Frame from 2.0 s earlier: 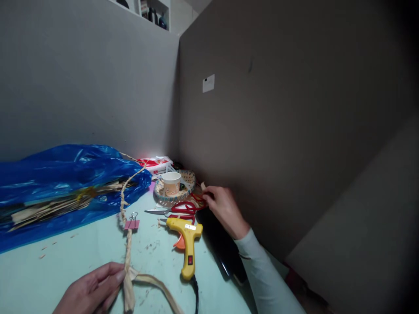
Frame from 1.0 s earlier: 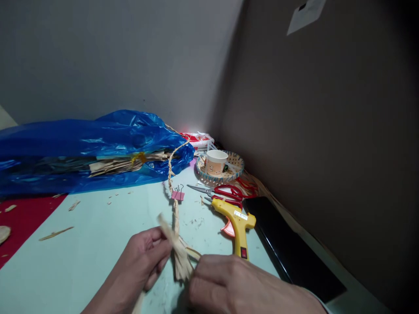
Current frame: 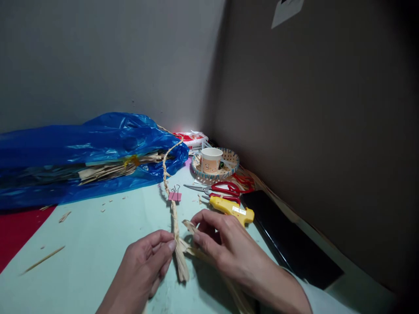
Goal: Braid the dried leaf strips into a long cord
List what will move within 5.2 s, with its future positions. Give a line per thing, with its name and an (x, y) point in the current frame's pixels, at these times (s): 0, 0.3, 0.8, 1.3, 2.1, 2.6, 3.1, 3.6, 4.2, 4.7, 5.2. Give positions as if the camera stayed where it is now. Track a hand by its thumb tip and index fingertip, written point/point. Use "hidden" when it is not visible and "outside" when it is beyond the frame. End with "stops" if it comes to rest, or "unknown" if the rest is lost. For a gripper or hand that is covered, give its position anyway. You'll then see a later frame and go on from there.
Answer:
dried leaf strip: (226, 279) (186, 248) (183, 244) (185, 245) (183, 247) outside outside outside (206, 305) (211, 300) (211, 301)
left hand: (182, 237)/(178, 245) (182, 238)/(178, 245) (182, 240)/(178, 244) (182, 239)/(178, 243) (182, 238)/(179, 241) (180, 241)/(177, 241) (180, 240)/(178, 243) (185, 242)/(178, 250) (182, 241)/(174, 263) (182, 245)/(173, 259) (183, 248)/(172, 261)
right hand: (192, 233)/(190, 234) (194, 246)/(197, 261) (191, 244)/(200, 259) (196, 249)/(204, 267) (191, 253)/(192, 267) (190, 247)/(200, 266) (188, 250)/(197, 270) (185, 255)/(189, 269) (184, 240)/(184, 250) (186, 255)/(179, 248) (199, 249)/(189, 248)

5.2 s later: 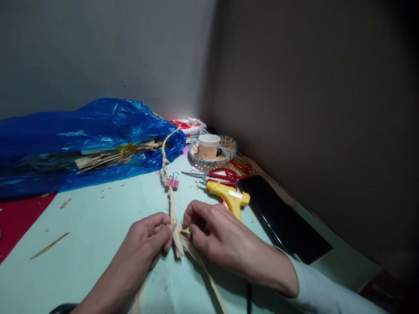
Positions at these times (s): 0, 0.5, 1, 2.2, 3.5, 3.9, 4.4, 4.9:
left hand: (180, 228)/(170, 240) (181, 225)/(173, 241) (180, 227)/(174, 239) (167, 233)/(168, 229) (175, 225)/(172, 232) (175, 227)/(169, 241) (176, 231)/(172, 245) (174, 231)/(169, 238)
right hand: (195, 228)/(186, 228) (186, 235)/(190, 252) (179, 259)/(166, 254) (167, 231)/(169, 253) (172, 233)/(171, 258) (182, 236)/(184, 249) (180, 257)/(170, 263) (176, 239)/(175, 244)

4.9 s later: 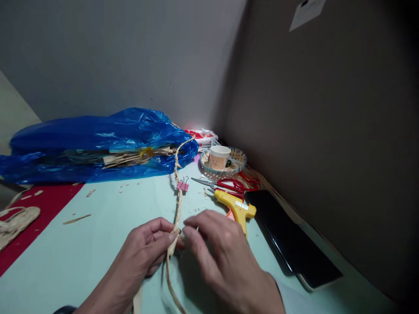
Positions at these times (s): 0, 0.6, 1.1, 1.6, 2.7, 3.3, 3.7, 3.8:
left hand: (183, 229)/(177, 237) (184, 233)/(176, 227) unknown
right hand: (186, 236)/(184, 242) (180, 236)/(181, 258) (185, 235)/(198, 256) (183, 243)/(178, 263) (191, 246)/(192, 263) (186, 281)/(175, 272) (180, 240)/(180, 246) (176, 243)/(178, 258)

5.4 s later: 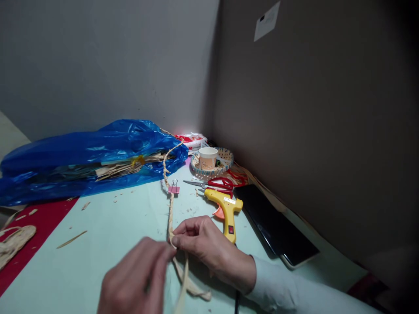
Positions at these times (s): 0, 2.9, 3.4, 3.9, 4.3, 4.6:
left hand: (165, 246)/(169, 245) (178, 251)/(173, 271) unknown
right hand: (167, 241)/(171, 245) (176, 246)/(178, 257) (178, 244)/(174, 253) (173, 241)/(173, 247) (179, 243)/(174, 253) (180, 247)/(178, 250)

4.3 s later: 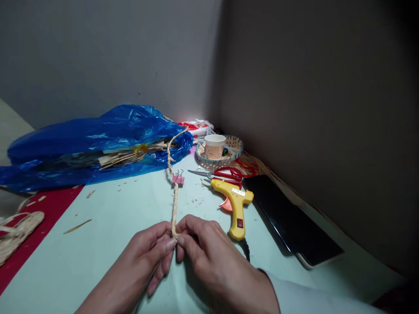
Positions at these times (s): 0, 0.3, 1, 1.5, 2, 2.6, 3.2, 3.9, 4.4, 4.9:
left hand: (186, 239)/(182, 248) (183, 233)/(175, 247) (183, 235)/(174, 250) (177, 233)/(172, 243) (179, 236)/(175, 243) (176, 240)/(169, 265) (180, 241)/(163, 268) (179, 241)/(175, 268) (180, 240)/(173, 269) (172, 238)/(178, 254)
right hand: (182, 236)/(178, 246) (184, 240)/(182, 242) (184, 263)/(178, 268) (173, 252)/(178, 263) (181, 237)/(177, 254) (184, 236)/(186, 253) (184, 241)/(189, 250) (174, 244)/(179, 258) (179, 240)/(180, 253) (178, 237)/(183, 250)

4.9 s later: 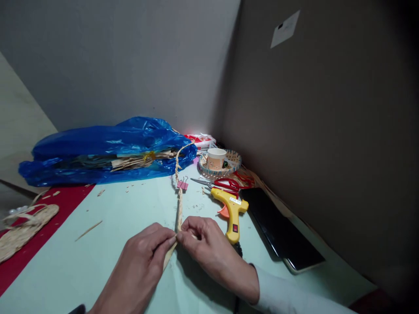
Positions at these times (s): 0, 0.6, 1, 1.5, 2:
left hand: (176, 234)/(180, 250) (178, 261)/(186, 266) (188, 232)/(181, 242) (187, 238)/(173, 257) (186, 236)/(177, 256)
right hand: (181, 234)/(185, 245) (177, 236)/(181, 247) (181, 238)/(178, 250) (189, 241)/(190, 254) (183, 270)/(175, 271)

